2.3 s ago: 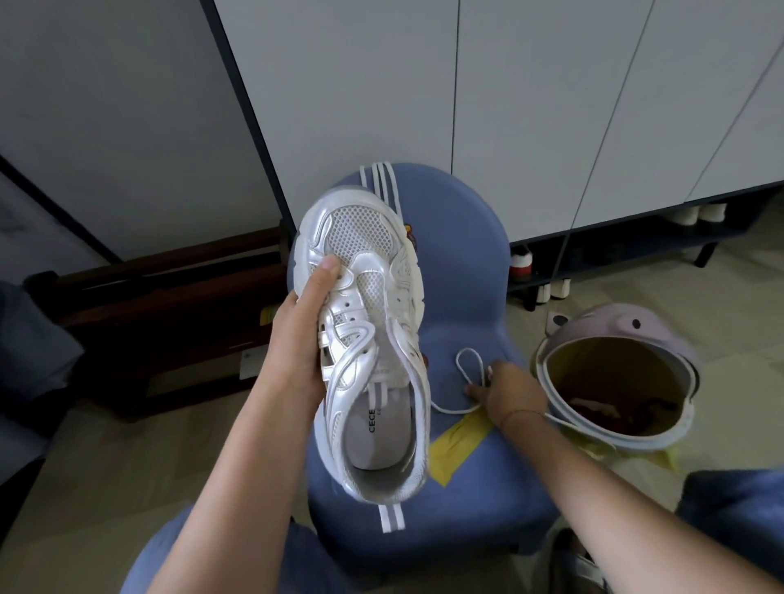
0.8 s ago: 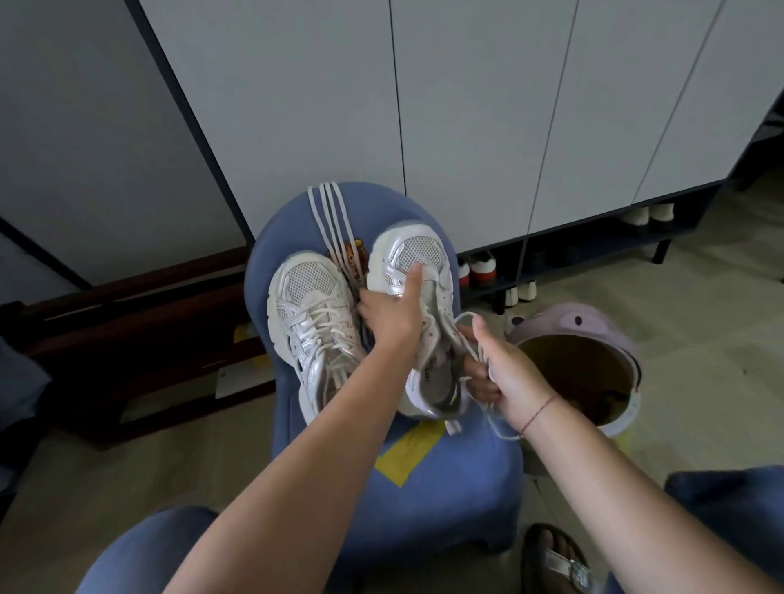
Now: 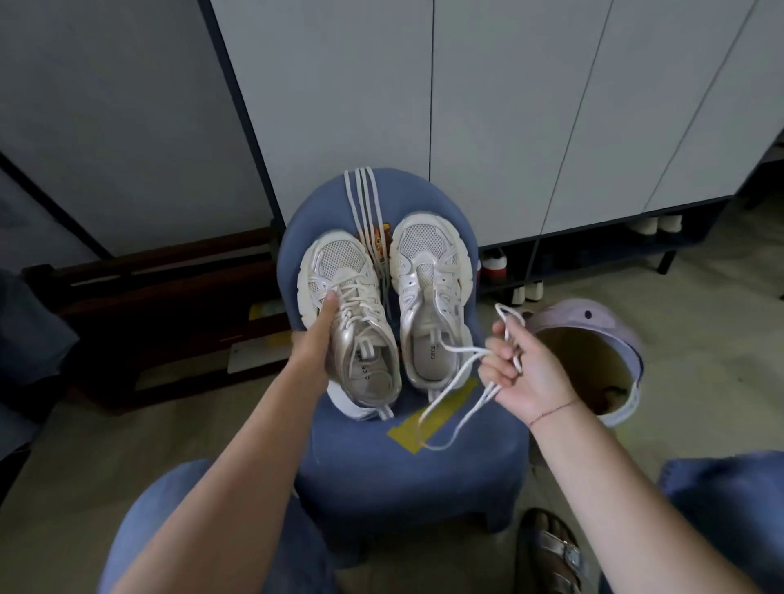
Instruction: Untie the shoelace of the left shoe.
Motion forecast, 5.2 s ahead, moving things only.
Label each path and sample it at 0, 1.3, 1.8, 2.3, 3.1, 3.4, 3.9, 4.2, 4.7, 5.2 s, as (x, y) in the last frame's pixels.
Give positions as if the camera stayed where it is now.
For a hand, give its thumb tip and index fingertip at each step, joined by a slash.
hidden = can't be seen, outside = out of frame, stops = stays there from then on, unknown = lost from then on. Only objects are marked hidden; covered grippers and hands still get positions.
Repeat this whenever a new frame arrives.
white and silver sneaker with lace: (349, 321) (329, 299) (340, 298) (361, 291) (364, 285) (365, 279) (374, 284) (372, 285) (371, 288) (374, 292)
loose white shoelace: (480, 374) (458, 420) stops
white shoelace threaded in sneaker: (355, 304) (336, 276) (347, 271) (368, 267) (384, 258) (395, 260) (404, 255) (400, 253) (402, 253) (405, 250)
left hand: (340, 284)/(328, 324) (317, 266)/(321, 287) (330, 262)/(339, 281) (353, 253)/(362, 270) (340, 232)/(333, 259) (345, 235)/(328, 257) (342, 229)/(328, 255) (339, 228)/(342, 255) (338, 240)/(354, 262) (341, 242)/(356, 266)
right hand: (506, 313)/(496, 327) (503, 350)/(470, 366) (483, 361)/(457, 384) (373, 301)/(391, 282) (399, 281)/(403, 270) (415, 281)/(415, 284) (429, 236)/(426, 268) (422, 237)/(414, 256) (434, 238)/(430, 251) (420, 251)/(419, 266)

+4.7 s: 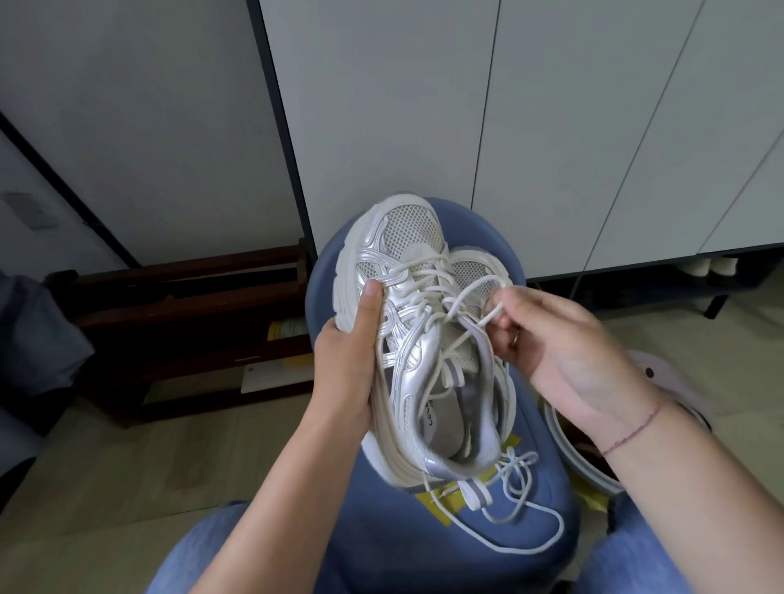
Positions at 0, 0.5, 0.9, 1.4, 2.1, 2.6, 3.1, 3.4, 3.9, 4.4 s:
white shoelace threaded in sneaker: (461, 306) (467, 304) (462, 307) (469, 306) (452, 311) (451, 323) (466, 329) (462, 328) (457, 332) (466, 335)
left hand: (382, 281)/(396, 303) (386, 284)/(397, 307) (380, 284)/(394, 308) (380, 286)/(395, 308) (388, 274)/(369, 301) (406, 279)/(370, 305) (405, 282)/(361, 298) (405, 287)/(378, 307) (402, 287)/(369, 311) (399, 287)/(361, 315)
right hand: (501, 291)/(495, 306) (486, 308)/(480, 322) (498, 299)/(477, 320) (534, 275)/(510, 292) (516, 280)/(515, 326) (443, 351)/(469, 363) (474, 303)/(499, 350) (458, 320)/(491, 352) (444, 336)/(476, 357) (480, 311)/(482, 336)

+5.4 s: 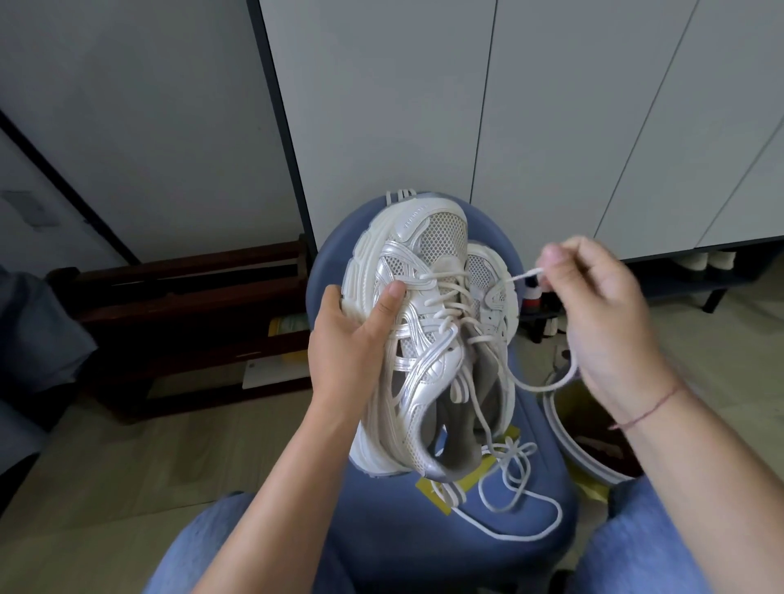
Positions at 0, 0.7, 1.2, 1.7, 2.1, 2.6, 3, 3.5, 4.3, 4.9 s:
white shoelace threaded in sneaker: (478, 321) (465, 314) (465, 321) (472, 313) (468, 308) (472, 304) stops
left hand: (403, 270)/(358, 288) (403, 276)/(381, 295) (411, 284)/(382, 297) (407, 277)/(378, 289) (399, 266)/(368, 284) (404, 275)/(384, 291) (395, 274)/(376, 295) (400, 273)/(378, 292) (399, 278)/(386, 294) (398, 265)/(360, 285)
right hand: (537, 248)/(537, 286) (474, 306)/(474, 317) (463, 327)/(470, 334) (500, 288)/(505, 298) (487, 314)/(476, 318) (510, 286)/(503, 305) (485, 304)/(478, 320) (485, 302)/(488, 338) (480, 301)/(477, 326) (480, 300)/(476, 330)

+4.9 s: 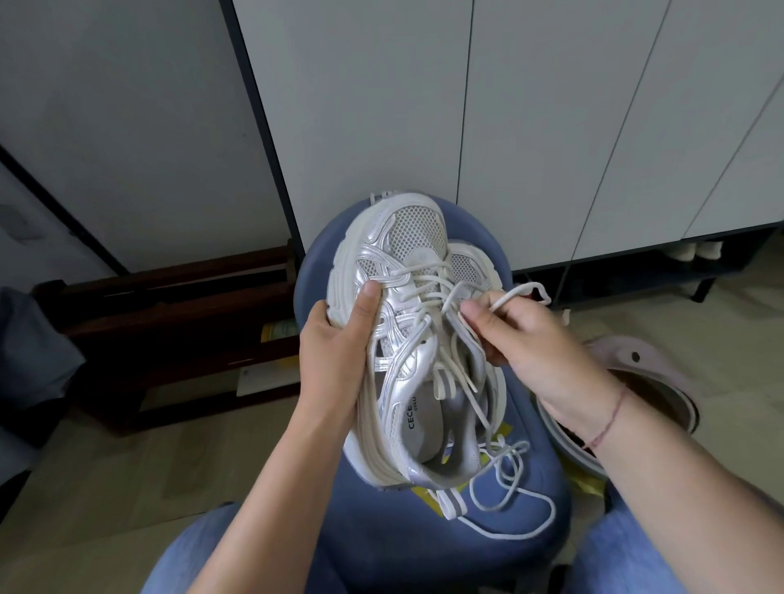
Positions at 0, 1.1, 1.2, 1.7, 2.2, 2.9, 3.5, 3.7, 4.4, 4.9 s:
white and silver sneaker with lace: (407, 339) (414, 364) (414, 368) (412, 389) (408, 371) (408, 367) stops
white shoelace threaded in sneaker: (456, 304) (448, 349) (448, 351) (448, 373) (445, 339) (447, 348) (446, 343) stops
left hand: (379, 269)/(345, 289) (418, 294)/(368, 325) (418, 296)/(371, 325) (424, 311)/(384, 333) (412, 300)/(368, 329) (409, 305)/(359, 331) (410, 304)/(358, 327) (407, 295)/(357, 309) (404, 292)/(359, 318) (408, 296)/(360, 323)
right hand: (462, 301)/(460, 330) (437, 372)/(446, 358) (438, 373)/(445, 361) (434, 375)/(442, 375) (436, 336)/(440, 332) (429, 344)/(446, 347) (432, 336)/(444, 346) (436, 321)/(456, 339) (441, 315)/(462, 337) (438, 331)/(451, 340)

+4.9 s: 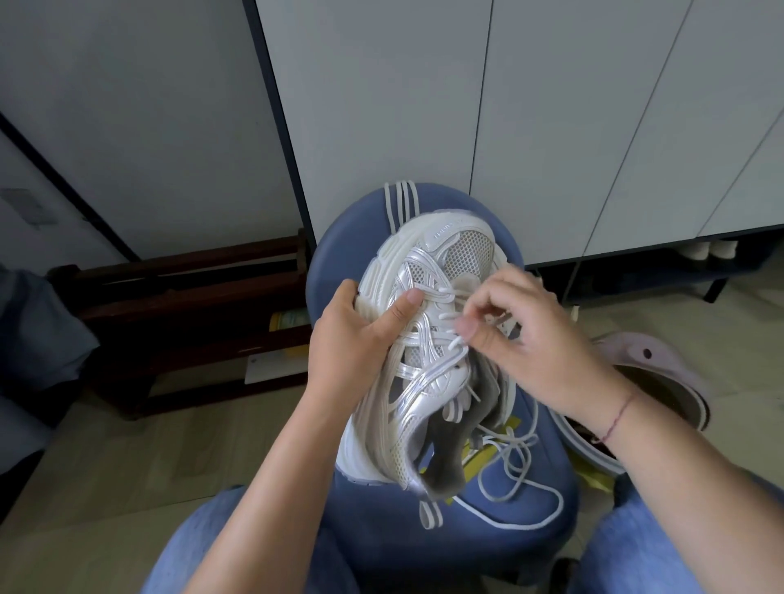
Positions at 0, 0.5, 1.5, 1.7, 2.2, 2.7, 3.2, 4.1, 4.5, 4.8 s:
white and silver sneaker with lace: (419, 350) (415, 345) (412, 324) (416, 325) (419, 329) (419, 325) (427, 322) (427, 317) (423, 328) (427, 330)
white shoelace threaded in sneaker: (461, 326) (486, 316) (457, 309) (462, 310) (464, 310) (468, 306) (482, 308) (480, 293) stops
left hand: (424, 284)/(373, 312) (411, 281)/(379, 294) (396, 271)/(372, 278) (405, 276)/(379, 282) (410, 277)/(383, 285) (408, 276)/(378, 283) (415, 279)/(384, 274) (407, 270)/(387, 266) (411, 279)/(384, 286) (420, 278)/(391, 287)
right hand: (455, 320)/(467, 329) (544, 249)/(548, 278) (467, 300)/(462, 324) (467, 300)/(468, 311) (463, 299)/(468, 304) (479, 286)/(482, 300) (504, 291)/(551, 289) (512, 271)/(512, 295) (497, 271)/(491, 310) (486, 284)/(479, 310)

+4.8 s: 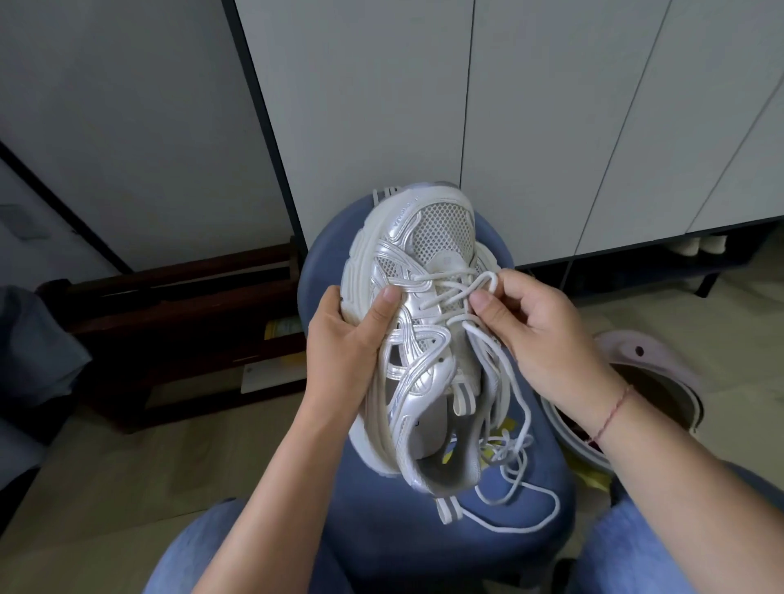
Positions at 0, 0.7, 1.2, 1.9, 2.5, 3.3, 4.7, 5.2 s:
white and silver sneaker with lace: (416, 336) (416, 335) (414, 332) (410, 328) (418, 339) (411, 335) (403, 336) (400, 347)
white shoelace threaded in sneaker: (466, 304) (469, 298) (473, 295) (471, 290) (471, 299) (464, 298) (455, 307) (446, 315)
left hand: (407, 284)/(380, 294) (406, 282)/(379, 293) (395, 284)/(377, 286) (398, 277)/(374, 284) (405, 284)/(380, 291) (394, 283)/(376, 289) (384, 278)/(370, 277) (396, 283)/(366, 299)
right hand: (472, 288)/(467, 314) (472, 289)/(472, 320) (547, 235)/(557, 267) (552, 235)/(555, 270) (484, 281)/(471, 312) (467, 283)/(463, 320) (486, 276)/(488, 340) (439, 312)/(431, 323)

